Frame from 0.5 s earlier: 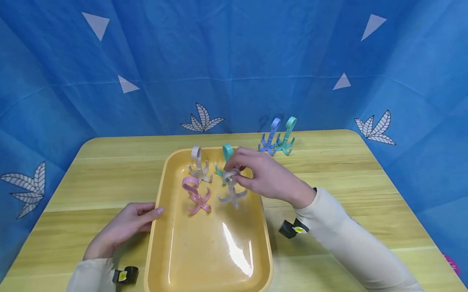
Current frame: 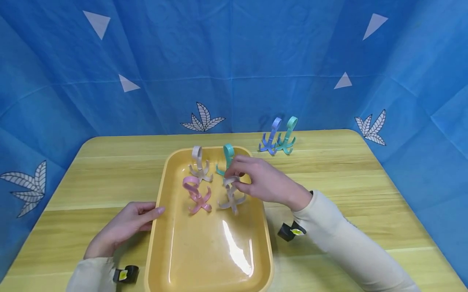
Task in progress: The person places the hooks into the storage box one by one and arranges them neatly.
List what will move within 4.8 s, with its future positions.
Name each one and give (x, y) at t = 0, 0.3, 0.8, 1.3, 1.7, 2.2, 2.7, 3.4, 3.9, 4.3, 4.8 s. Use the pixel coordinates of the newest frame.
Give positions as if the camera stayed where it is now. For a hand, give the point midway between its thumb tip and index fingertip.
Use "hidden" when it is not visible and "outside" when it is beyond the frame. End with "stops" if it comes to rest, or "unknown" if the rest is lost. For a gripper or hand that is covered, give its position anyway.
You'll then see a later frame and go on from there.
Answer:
beige four-prong plastic hook: (232, 197) (234, 197) (239, 201) stops
right hand: (231, 182) (233, 183) (235, 183) (238, 179) (245, 173) (255, 165) (270, 155) (284, 143) (292, 133) (297, 122) (294, 118)

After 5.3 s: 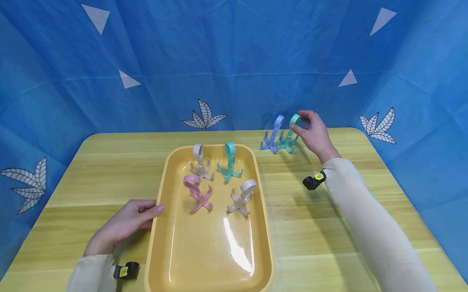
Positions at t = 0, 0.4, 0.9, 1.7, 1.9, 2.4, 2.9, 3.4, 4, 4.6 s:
teal four-prong plastic hook: (290, 134) (290, 135) (291, 135) (298, 135) (301, 137) (306, 145) (305, 160) (303, 176) (298, 192) (287, 206)
right hand: (296, 119) (297, 120) (297, 119) (304, 118) (307, 119) (312, 127) (311, 140) (311, 155) (307, 175) (297, 191)

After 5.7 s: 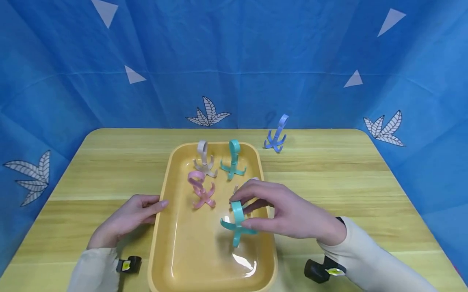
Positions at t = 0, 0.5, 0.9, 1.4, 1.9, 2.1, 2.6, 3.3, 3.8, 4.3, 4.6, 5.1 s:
teal four-prong plastic hook: (238, 222) (211, 226) (201, 231) (197, 234) (197, 230) stops
right hand: (237, 214) (209, 220) (200, 227) (196, 230) (199, 224) (204, 216) (214, 217) (236, 210) (253, 205) (265, 194) (273, 186) (281, 163)

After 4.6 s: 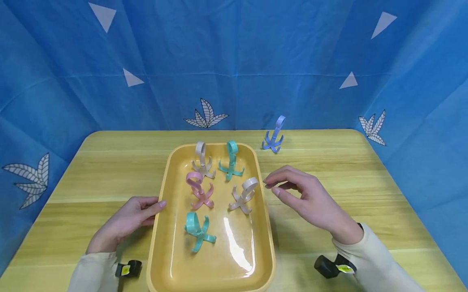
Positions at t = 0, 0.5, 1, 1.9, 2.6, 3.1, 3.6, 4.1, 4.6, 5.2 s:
blue four-prong plastic hook: (275, 135) (275, 135) (275, 135) (275, 135) (275, 135) (275, 136) (276, 136) (280, 136) (287, 138) (288, 143)
right hand: (270, 185) (278, 162) (275, 149) (288, 129) (288, 117) (282, 118) (280, 120) (283, 119) (291, 120) (293, 124)

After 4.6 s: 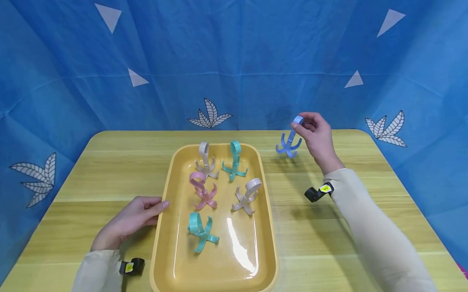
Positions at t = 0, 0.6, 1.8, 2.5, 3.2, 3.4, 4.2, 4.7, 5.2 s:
blue four-prong plastic hook: (291, 139) (292, 143) (295, 160) (300, 169) (300, 184) (298, 190) (270, 217) (253, 226) (243, 229)
right hand: (296, 120) (297, 124) (298, 142) (305, 152) (308, 170) (305, 177) (272, 208) (252, 219) (243, 223)

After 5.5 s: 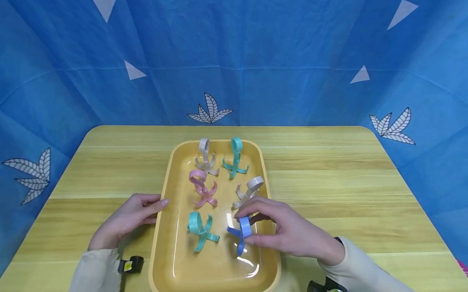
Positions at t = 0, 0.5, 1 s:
right hand: (242, 229) (239, 229) (247, 221)

